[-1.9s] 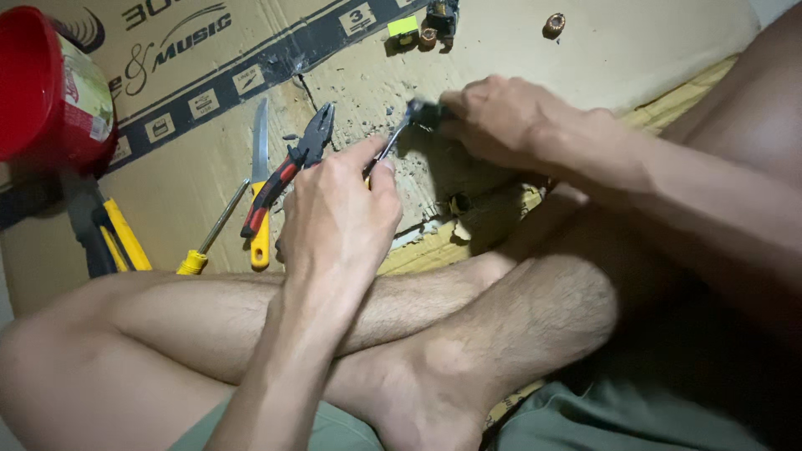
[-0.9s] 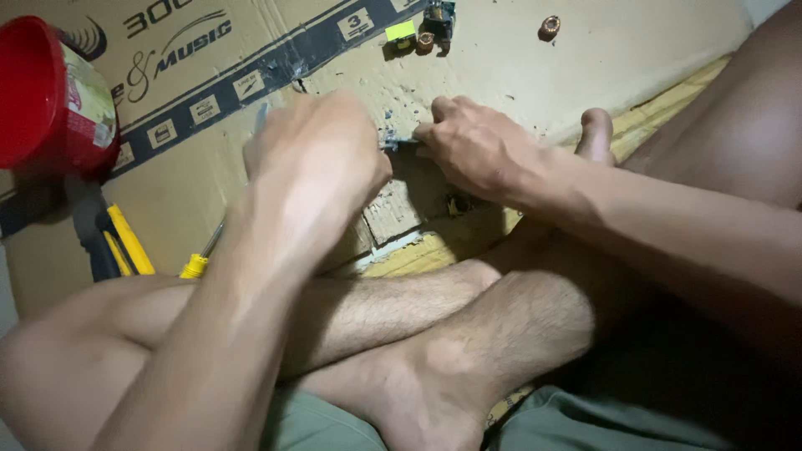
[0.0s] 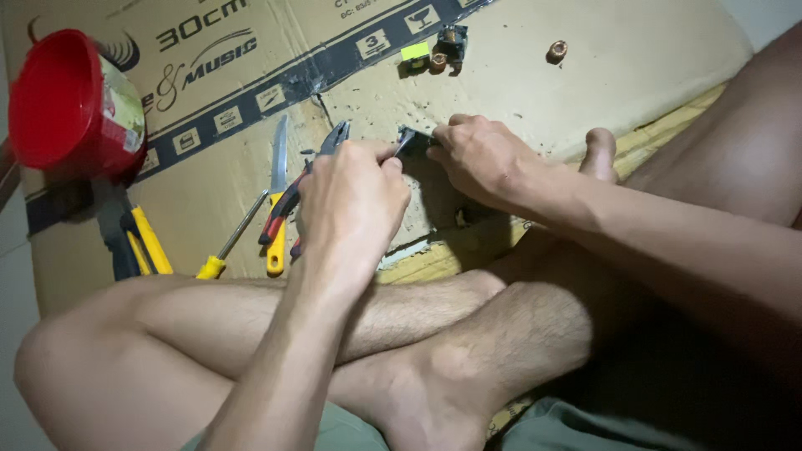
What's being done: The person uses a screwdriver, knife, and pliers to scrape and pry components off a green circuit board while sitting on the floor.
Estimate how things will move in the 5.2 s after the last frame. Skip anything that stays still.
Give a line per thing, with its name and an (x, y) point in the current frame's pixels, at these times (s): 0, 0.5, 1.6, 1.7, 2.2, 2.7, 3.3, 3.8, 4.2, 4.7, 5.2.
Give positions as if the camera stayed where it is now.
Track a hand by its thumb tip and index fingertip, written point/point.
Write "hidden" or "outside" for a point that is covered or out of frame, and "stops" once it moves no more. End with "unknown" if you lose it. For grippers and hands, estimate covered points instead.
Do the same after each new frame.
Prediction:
green circuit board: (431, 144) (421, 156) (417, 144) (417, 145) (406, 151) (399, 159) (394, 183) (402, 180) (397, 166) (416, 155) (457, 134)
flathead screwdriver with amber handle: (392, 155) hidden (377, 166) (377, 170) (381, 192) (376, 213) (401, 225) (407, 223) (335, 210) (372, 202) (403, 206)
left hand: (389, 172)/(401, 165) (377, 185)/(382, 190) (382, 177)/(387, 170) (379, 182)/(382, 174) (387, 204)/(390, 195) (366, 218)/(384, 212) (412, 228)/(416, 217) (410, 228)/(418, 222) (369, 229)/(339, 203) (376, 223)/(370, 214) (436, 211)/(426, 224)
right hand: (435, 158)/(446, 161) (441, 170)/(444, 171) (426, 146)/(427, 152) (424, 143)/(425, 150) (433, 160)/(434, 180) (460, 135)/(430, 130) (453, 156)/(439, 153) (467, 149)/(433, 149) (459, 158)/(439, 139) (441, 121)/(458, 128) (432, 115)/(439, 100)

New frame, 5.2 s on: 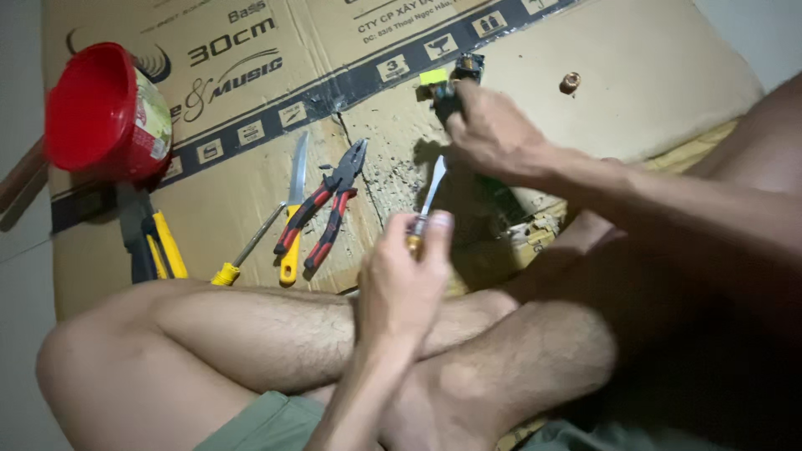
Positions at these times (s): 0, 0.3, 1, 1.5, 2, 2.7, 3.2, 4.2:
green circuit board: (474, 157) (473, 139) (502, 181) (481, 189) (447, 188) (449, 185) (450, 176) (460, 156)
flathead screwdriver with amber handle: (420, 223) (383, 214) (387, 240) (390, 249) (397, 230) (405, 208) (412, 210) (389, 239)
left hand: (453, 230)/(441, 242) (381, 225)/(396, 234) (394, 248)/(397, 238) (393, 254)/(401, 237) (395, 236)/(407, 226) (400, 213)/(418, 217) (392, 219)/(396, 213) (399, 246)/(398, 244)
right hand: (451, 137)/(458, 123) (459, 124)/(455, 124) (430, 208)/(445, 194) (441, 217)/(448, 192) (430, 202)/(448, 197) (427, 199)/(451, 196) (441, 193)/(455, 186) (483, 172)/(469, 162)

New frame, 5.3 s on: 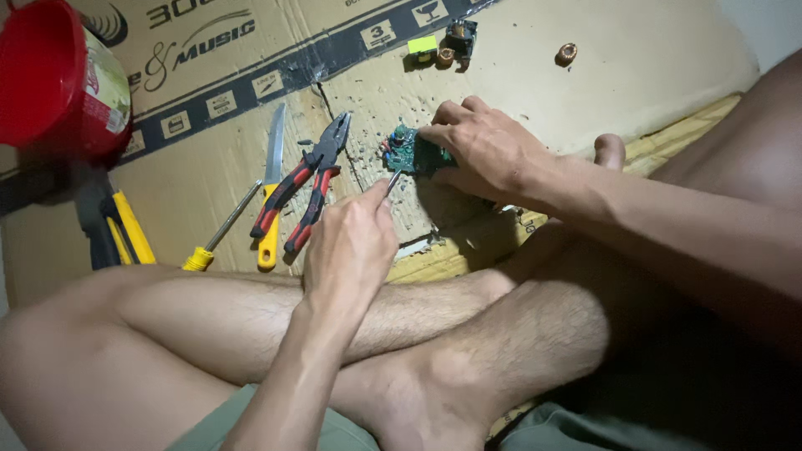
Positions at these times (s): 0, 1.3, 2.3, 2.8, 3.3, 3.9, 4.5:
flathead screwdriver with amber handle: (383, 197) (371, 215) (378, 199) (381, 195) (387, 202) (381, 195) (387, 202)
right hand: (439, 180)/(430, 148) (416, 181)/(438, 158) (414, 193)/(430, 161) (414, 194)/(430, 162) (416, 191)/(433, 161) (417, 201)/(440, 166) (416, 194)/(433, 159)

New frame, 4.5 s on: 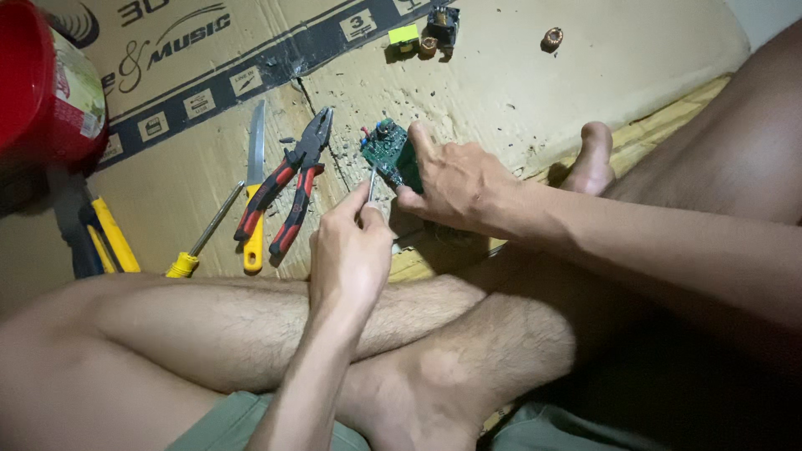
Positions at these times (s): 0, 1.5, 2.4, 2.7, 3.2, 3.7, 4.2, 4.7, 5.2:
green circuit board: (406, 162) (422, 154) (424, 157) (422, 154) (425, 167) (422, 169) (446, 149) (433, 154) (435, 155)
flathead screwdriver with amber handle: (370, 202) (379, 186) (374, 191) (379, 189) (360, 221) (369, 222) (390, 227) (418, 219) (444, 182)
left hand: (367, 215)/(370, 191) (366, 221)/(374, 187) (361, 221)/(371, 187) (369, 226)/(380, 193) (364, 225)/(367, 199) (380, 224)/(376, 218) (401, 227)/(398, 214) (428, 225)/(429, 197) (437, 216)/(444, 212)
right hand: (401, 191)/(417, 155) (422, 186)/(423, 132) (422, 186)/(424, 134) (423, 187)/(422, 134) (474, 187)/(463, 134) (464, 198)/(435, 146) (495, 171)/(478, 107) (502, 171)/(489, 128) (498, 173)/(471, 133)

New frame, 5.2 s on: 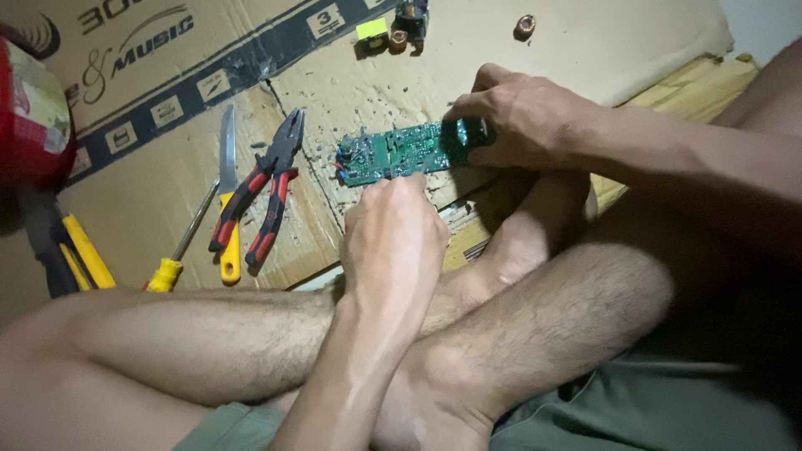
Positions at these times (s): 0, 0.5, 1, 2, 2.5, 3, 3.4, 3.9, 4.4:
green circuit board: (411, 150) (412, 149) (411, 149) (420, 124) (417, 138) (416, 139) (436, 101) (415, 139) (414, 135)
flathead screwdriver with amber handle: (419, 179) (412, 192) (415, 189) (386, 195) (400, 186) (408, 196) (403, 188) (398, 200) (406, 190)
left hand: (413, 214)/(420, 209) (407, 221)/(409, 189) (407, 205)/(411, 202) (394, 203)/(392, 173) (402, 195)/(404, 169) (409, 209)/(413, 187) (407, 200)/(409, 172) (399, 223)/(396, 185) (408, 225)/(407, 193)
right hand: (475, 166)/(446, 126) (472, 164)/(446, 124) (477, 158)/(445, 122) (466, 125)/(477, 122) (456, 144)/(475, 143) (453, 140)/(466, 144) (455, 84)/(479, 113) (420, 159)/(463, 188) (423, 154)/(447, 180)

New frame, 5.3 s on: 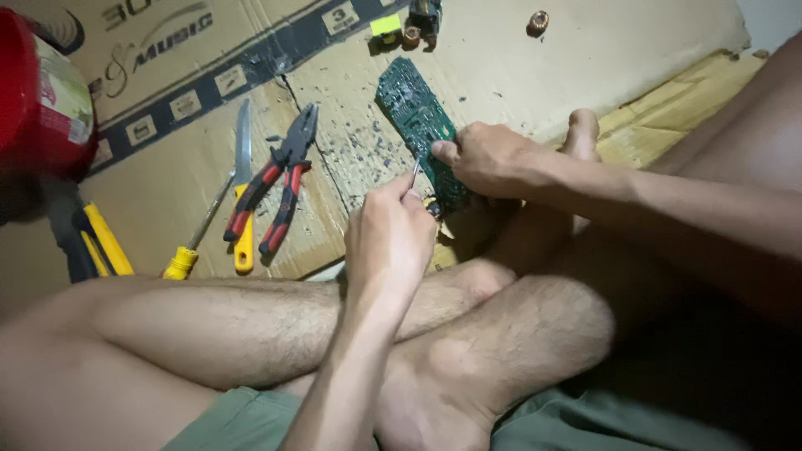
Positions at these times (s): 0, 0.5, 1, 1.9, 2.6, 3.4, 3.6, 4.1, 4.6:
green circuit board: (425, 128) (424, 125) (427, 127) (440, 151) stops
flathead screwdriver with amber handle: (411, 184) (422, 197) (414, 185) (370, 211) (402, 185) (409, 171) (402, 164) (398, 163) (389, 168)
left hand: (404, 202)/(410, 179) (419, 196)/(414, 181) (416, 204)/(420, 179) (377, 216)/(376, 184) (398, 218)/(399, 182) (419, 216)/(409, 190) (405, 199)/(402, 166) (400, 200)/(402, 174) (395, 206)/(391, 185)
right hand: (433, 154)/(462, 176) (432, 152)/(461, 179) (433, 146)/(462, 176) (426, 167)/(514, 166) (465, 152)/(463, 143) (449, 177)/(464, 154) (428, 208)/(487, 167) (451, 192)/(461, 168) (449, 189)/(463, 162)

